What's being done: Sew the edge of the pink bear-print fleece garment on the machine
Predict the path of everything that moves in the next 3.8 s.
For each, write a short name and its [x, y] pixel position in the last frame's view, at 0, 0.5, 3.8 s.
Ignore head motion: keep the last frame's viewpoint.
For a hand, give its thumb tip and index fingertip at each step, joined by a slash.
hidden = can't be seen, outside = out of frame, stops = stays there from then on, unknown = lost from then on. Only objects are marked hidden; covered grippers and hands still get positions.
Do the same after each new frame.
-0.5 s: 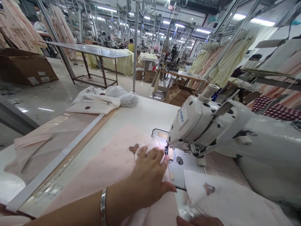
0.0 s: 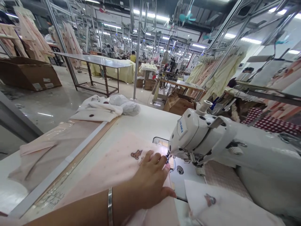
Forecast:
pink bear-print fleece garment: [113, 173] [119, 164] outside
left hand: [181, 193]/[171, 165] [165, 189]/[163, 161] [111, 220]/[125, 180]

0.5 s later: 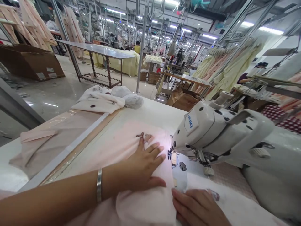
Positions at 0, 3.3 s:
pink bear-print fleece garment: [120, 157] outside

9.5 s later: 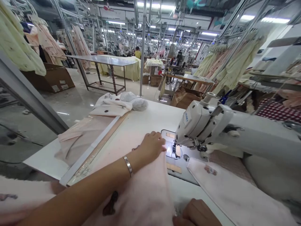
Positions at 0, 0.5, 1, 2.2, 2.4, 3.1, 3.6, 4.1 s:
pink bear-print fleece garment: [134, 188] outside outside [127, 182] [124, 185] [124, 183] [124, 181] [129, 155]

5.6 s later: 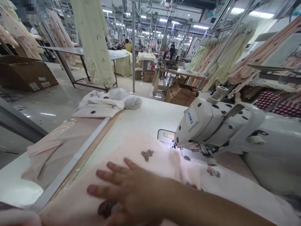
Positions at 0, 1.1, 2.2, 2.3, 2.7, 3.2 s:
pink bear-print fleece garment: [132, 169] [112, 169] [118, 157] [120, 156] [121, 148] [126, 183]
right hand: [109, 206]/[102, 174] [174, 183]/[173, 181] [189, 153]/[188, 157] [188, 154]/[188, 158] [190, 155]/[188, 157] [184, 162]/[187, 165]

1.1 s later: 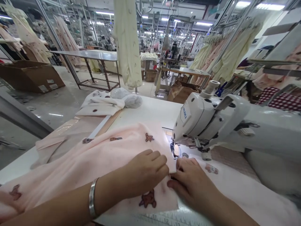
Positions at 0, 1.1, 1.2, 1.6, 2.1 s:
pink bear-print fleece garment: [111, 163] [116, 153] [118, 151] [119, 144] [124, 177]
left hand: [159, 169]/[159, 174] [168, 166]/[173, 158] [168, 166]/[173, 158] [167, 153]/[171, 153] [170, 197]/[176, 189]
right hand: [170, 178]/[170, 176] [187, 150]/[187, 155] [187, 151]/[186, 155] [188, 151]/[186, 154] [181, 158]/[185, 162]

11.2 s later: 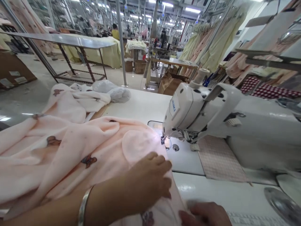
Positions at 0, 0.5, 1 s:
pink bear-print fleece garment: [89, 160] [96, 162] [91, 138]
left hand: [170, 191]/[166, 182] [172, 193]/[170, 177] [158, 155]/[158, 139]

